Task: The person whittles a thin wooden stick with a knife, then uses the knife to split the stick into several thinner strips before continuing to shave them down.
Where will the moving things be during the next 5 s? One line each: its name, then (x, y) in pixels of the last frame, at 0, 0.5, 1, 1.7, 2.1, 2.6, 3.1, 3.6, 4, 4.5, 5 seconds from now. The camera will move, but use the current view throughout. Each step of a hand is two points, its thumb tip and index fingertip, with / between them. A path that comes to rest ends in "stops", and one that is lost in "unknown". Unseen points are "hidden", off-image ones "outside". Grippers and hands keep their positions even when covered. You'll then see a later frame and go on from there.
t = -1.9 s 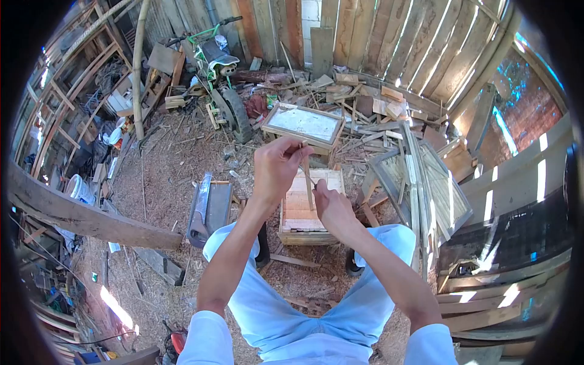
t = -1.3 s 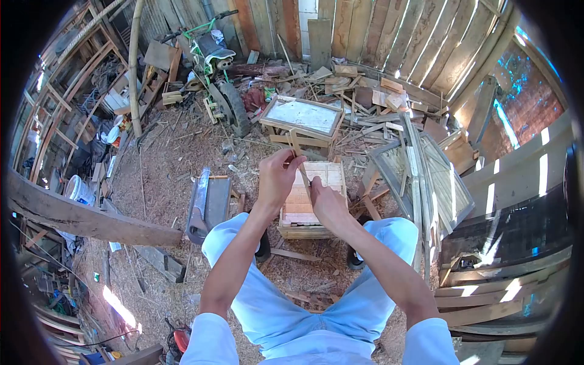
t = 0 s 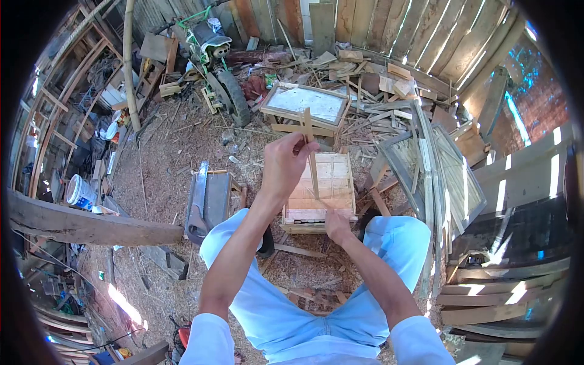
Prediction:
knife with a dark handle: (326, 206) (335, 207) (328, 167) (348, 166) (329, 178) (349, 181) (381, 225) (377, 222) (377, 231) (343, 274) (340, 286)
thin wooden stick: (312, 158) (279, 130) (298, 174) (242, 137) (273, 158) (292, 161) (315, 197) (325, 193) (369, 192) (386, 219) (374, 254)
thin wooden strip: hidden hidden (304, 178) (338, 180) (323, 191) (323, 205) (328, 251) (320, 221) (324, 228) stops
left hand: (315, 145)/(307, 142) (264, 101)/(264, 97) (286, 142)/(284, 138) (242, 129)/(241, 122) (262, 134)/(262, 128) (284, 132)/(283, 126) (320, 204)/(320, 178) (318, 246)/(320, 228) (324, 255)/(326, 235) (333, 281)/(336, 265) (332, 298)/(334, 289)
right hand: (329, 215)/(331, 213) (340, 216)/(346, 218) (317, 191)/(326, 187) (337, 179)/(343, 177) (329, 190)/(333, 188) (325, 208)/(336, 207) (335, 260)/(362, 254) (358, 244)/(354, 250) (378, 249)/(367, 221) (358, 286)/(343, 250) (358, 296)/(341, 270)

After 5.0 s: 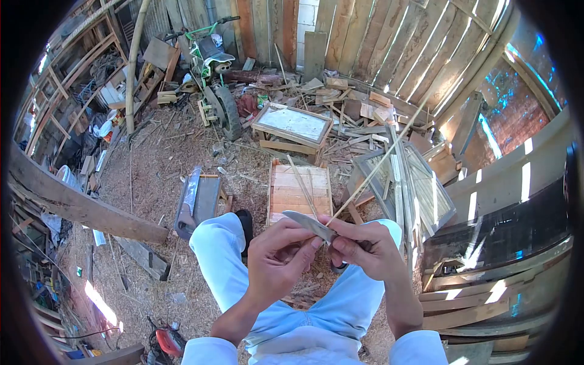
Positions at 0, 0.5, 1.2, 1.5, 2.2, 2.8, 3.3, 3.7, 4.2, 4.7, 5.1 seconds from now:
knife with a dark handle: (323, 232) (330, 240) (334, 237) (331, 240) (338, 228) (334, 220) (362, 178) (365, 178) (362, 166) (408, 151) (322, 200)
thin wooden stick: (347, 203) (354, 217) (355, 221) (355, 221) (348, 218) (352, 203) (345, 208) (337, 205) (312, 201) (285, 191) (322, 201)
left hand: (317, 242)/(318, 231) (318, 250)/(318, 240) (319, 249)/(318, 237) (320, 249)/(318, 236) (321, 245)/(321, 235) (328, 226)/(331, 226) (319, 225)/(323, 224) (315, 223)/(315, 219) (305, 212)/(306, 204) (274, 203)/(276, 197) (308, 211)/(309, 206)
right hand: (337, 242)/(323, 217) (343, 251)/(331, 228) (348, 248)/(336, 224) (345, 249)/(330, 227) (352, 244)/(339, 217) (345, 228)/(333, 209) (372, 188)/(363, 179) (374, 188)/(365, 179) (368, 177)/(362, 164) (409, 158)/(408, 141) (333, 212)/(319, 197)

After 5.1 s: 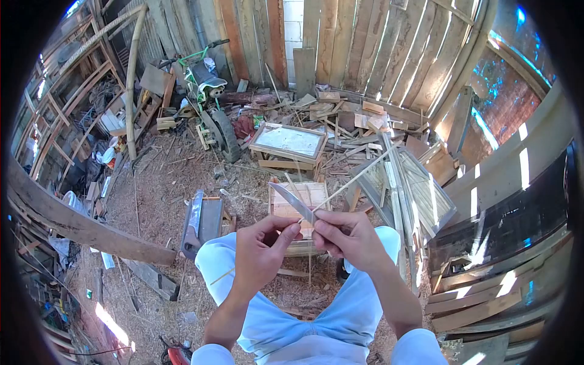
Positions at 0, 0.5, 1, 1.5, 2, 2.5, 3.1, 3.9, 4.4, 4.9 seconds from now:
knife with a dark handle: (308, 214) (347, 191) (351, 188) (345, 190) (322, 208) (330, 205) (322, 213) (387, 167) (316, 207) (310, 213)
thin wooden stick: (308, 214) (305, 225) (302, 231) (287, 222) (291, 218) (302, 226) (304, 227) (272, 230) (294, 218) (301, 222)
left hand: (295, 225)/(297, 220) (292, 235)/(294, 230) (292, 240)/(293, 235) (278, 228)/(278, 226) (287, 222)/(287, 222) (292, 234)/(296, 233) (296, 237)/(296, 239) (268, 236)/(270, 238) (287, 227)/(286, 226) (289, 230)/(288, 229)
right hand: (318, 223)/(306, 211) (358, 201)/(345, 191) (359, 195)/(345, 187) (349, 197)/(339, 187) (333, 212)/(325, 199) (343, 209)/(330, 209) (333, 219)/(320, 221) (385, 172)/(376, 165) (324, 211)/(310, 205) (319, 219)/(315, 234)

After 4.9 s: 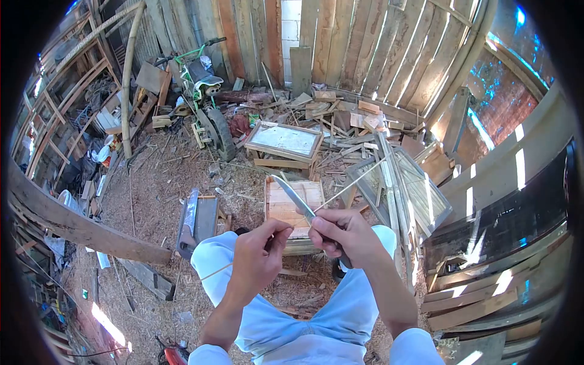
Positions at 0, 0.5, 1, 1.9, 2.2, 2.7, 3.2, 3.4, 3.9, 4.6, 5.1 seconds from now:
knife with a dark handle: (308, 212) (350, 184) (354, 178) (313, 213) (344, 185) (311, 210) (363, 189) (364, 179) (326, 202) (371, 179) (340, 191)
thin wooden stick: (298, 221) (292, 229) (279, 228) (277, 236) (270, 244) (277, 233) (275, 241) (262, 235) (277, 238) (268, 242) (273, 243)
left hand: (287, 229)/(286, 228) (278, 239)/(277, 238) (286, 222)/(285, 222) (290, 228)/(287, 228) (283, 237)/(279, 237) (287, 224)/(283, 225) (278, 240)/(276, 240) (272, 228)/(270, 229) (284, 231)/(281, 231) (275, 235)/(271, 236) (279, 238)/(277, 237)
right hand: (317, 218)/(313, 233) (358, 193)/(343, 187) (359, 191)/(345, 183) (325, 220)/(312, 211) (351, 196)/(341, 185) (321, 215)/(306, 207) (367, 191)/(353, 184) (370, 184)/(360, 172) (335, 205)/(324, 199) (376, 180)/(365, 167) (349, 195)/(335, 183)

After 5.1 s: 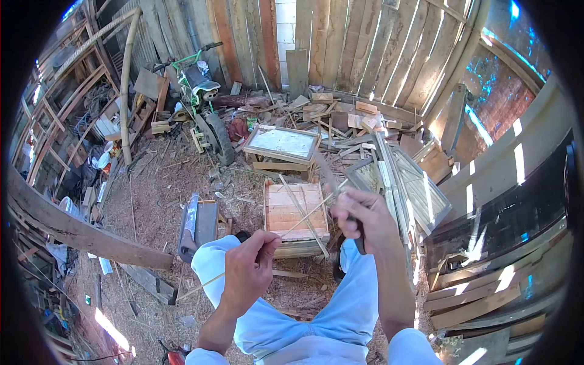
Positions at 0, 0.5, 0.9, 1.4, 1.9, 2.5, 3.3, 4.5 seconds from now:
knife with a dark handle: (335, 192) (297, 218) (327, 192) (295, 226) (313, 212) (351, 183) (317, 201) (298, 222)
thin wooden stick: (269, 245) (270, 232) (271, 245) (288, 230) (289, 230) (274, 233) (285, 227) (289, 225)
left hand: (276, 239)/(273, 239) (277, 227)/(274, 227) (280, 235)/(277, 236) (285, 232)/(284, 233) (290, 232)/(289, 234) (275, 233)/(275, 231) (286, 228)/(282, 227) (288, 231)/(288, 224)
right hand: (343, 196)/(329, 184) (303, 225)/(293, 204) (333, 201)/(321, 192) (304, 231)/(292, 231) (323, 217)/(310, 217) (348, 194)/(338, 185) (326, 208)/(313, 200) (307, 230)/(291, 223)

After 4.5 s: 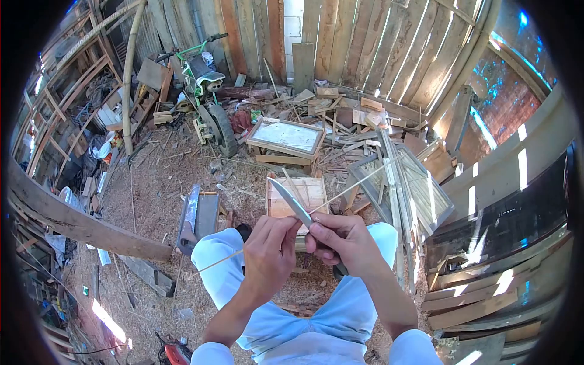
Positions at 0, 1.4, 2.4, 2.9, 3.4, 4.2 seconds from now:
knife with a dark handle: (306, 217) (361, 177) (356, 177) (332, 194) (354, 180) (316, 211)
thin wooden stick: (297, 220) (278, 231) (285, 222) (278, 207) (292, 221) (308, 218)
left hand: (295, 227)/(295, 220) (283, 234)/(285, 228) (288, 225)/(289, 220) (283, 210)/(280, 207) (294, 222)/(293, 218) (306, 217)/(308, 214)
right hand: (315, 226)/(298, 218) (368, 182)/(358, 182) (362, 185)/(352, 189) (341, 203)/(331, 207) (361, 187)/(355, 196) (326, 217)/(313, 218)

